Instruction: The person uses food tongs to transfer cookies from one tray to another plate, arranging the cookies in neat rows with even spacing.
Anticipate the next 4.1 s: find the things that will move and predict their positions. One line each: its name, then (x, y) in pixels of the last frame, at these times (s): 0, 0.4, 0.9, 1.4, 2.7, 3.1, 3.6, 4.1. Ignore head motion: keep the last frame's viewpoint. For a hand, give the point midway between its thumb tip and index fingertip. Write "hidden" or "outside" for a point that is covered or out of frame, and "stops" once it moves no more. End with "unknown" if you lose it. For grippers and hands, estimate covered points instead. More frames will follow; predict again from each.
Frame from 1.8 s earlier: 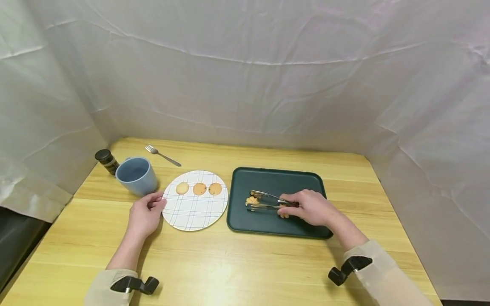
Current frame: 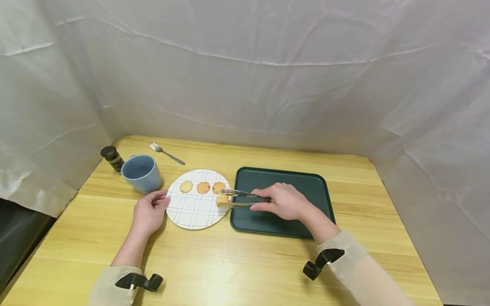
metal food tongs: (244, 200) (239, 201) (236, 202) (235, 201) (264, 197) (278, 200) (296, 208) (304, 211)
right hand: (253, 201) (247, 203) (244, 204) (242, 203) (272, 200) (286, 204) (302, 210) (311, 214)

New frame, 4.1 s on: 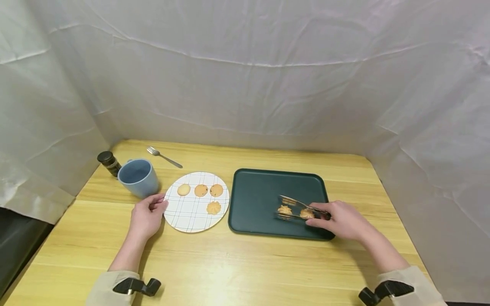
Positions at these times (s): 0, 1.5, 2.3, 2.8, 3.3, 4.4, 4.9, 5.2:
metal food tongs: (302, 211) (308, 214) (298, 208) (282, 204) (267, 201) (231, 203) (221, 204) (217, 205)
flower-shaped butter cookie: (285, 212) (286, 207) (276, 203) (260, 200) (244, 199) (208, 202) (199, 204) (196, 205)
right hand: (308, 214) (316, 218) (306, 215) (292, 208) (277, 205) (241, 205) (230, 207) (226, 208)

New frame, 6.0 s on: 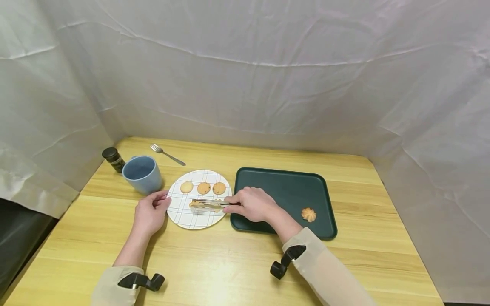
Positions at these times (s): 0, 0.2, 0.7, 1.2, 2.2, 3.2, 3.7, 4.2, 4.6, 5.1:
metal food tongs: (217, 204) (216, 204) (218, 200) (219, 199) (215, 202) (217, 199) (229, 200) (255, 200) (272, 198) (291, 200)
right hand: (225, 207) (225, 206) (227, 202) (228, 199) (224, 204) (226, 201) (239, 201) (263, 204) (281, 204) (299, 206)

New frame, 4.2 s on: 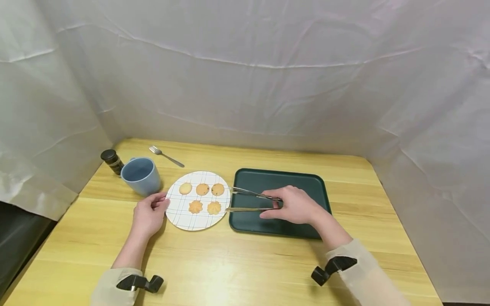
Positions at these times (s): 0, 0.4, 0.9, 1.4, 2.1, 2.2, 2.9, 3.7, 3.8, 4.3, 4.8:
metal food tongs: (254, 201) (271, 199) (289, 200) (305, 199) (323, 208) (325, 209) (329, 218) (329, 218) (328, 218) (328, 217) (327, 214)
right hand: (262, 205) (279, 204) (298, 206) (314, 208) (328, 213) (330, 214) (336, 224) (335, 223) stops

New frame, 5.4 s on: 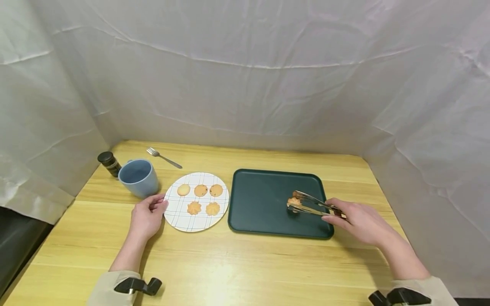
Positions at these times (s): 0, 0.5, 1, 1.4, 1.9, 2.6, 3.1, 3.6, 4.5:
metal food tongs: (316, 207) (301, 201) (285, 197) (270, 196) (255, 196) (230, 196) (216, 198) (205, 198) hidden
flower-shaped butter cookie: (294, 203) (279, 199) (263, 196) (249, 195) (233, 196) (210, 197) (197, 200) (186, 199) hidden
right hand: (325, 212) (309, 206) (293, 202) (279, 201) (263, 200) (239, 200) (225, 201) (214, 199) unknown

